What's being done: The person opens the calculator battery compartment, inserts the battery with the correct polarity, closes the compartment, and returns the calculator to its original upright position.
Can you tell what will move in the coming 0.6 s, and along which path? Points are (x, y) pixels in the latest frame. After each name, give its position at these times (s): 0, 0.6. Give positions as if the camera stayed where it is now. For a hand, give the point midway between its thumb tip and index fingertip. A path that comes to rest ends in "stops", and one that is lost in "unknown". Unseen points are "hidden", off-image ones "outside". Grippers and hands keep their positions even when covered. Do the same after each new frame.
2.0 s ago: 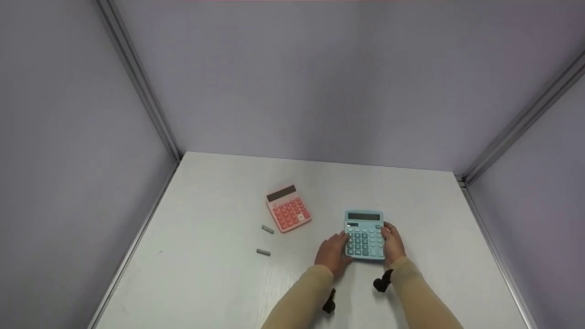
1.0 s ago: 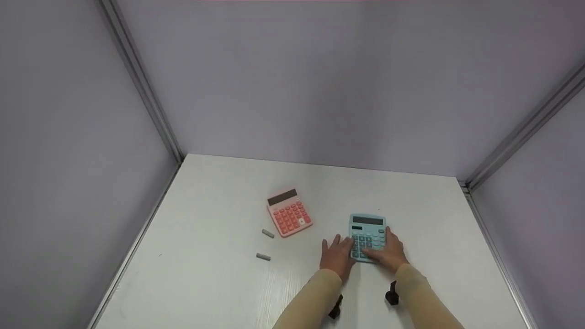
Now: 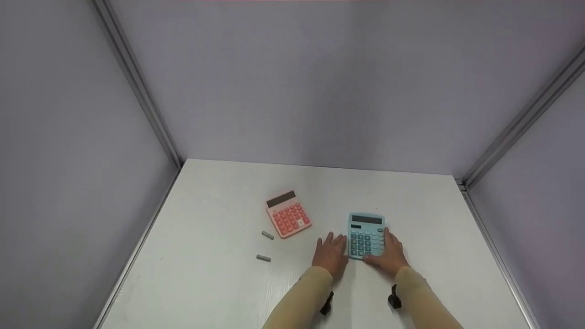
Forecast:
right hand: (374, 242) (364, 231)

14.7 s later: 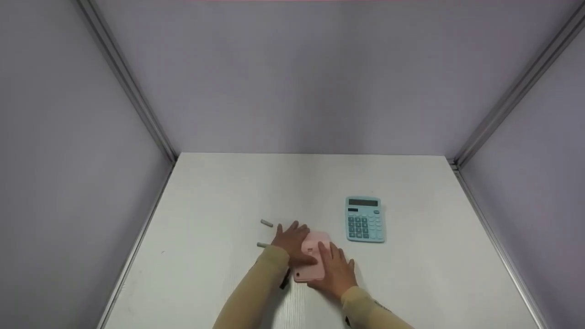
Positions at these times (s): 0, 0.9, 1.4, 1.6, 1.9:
left hand: (312, 245) (307, 259) stops
right hand: (312, 263) (316, 261) (319, 264) (320, 263) (324, 257)

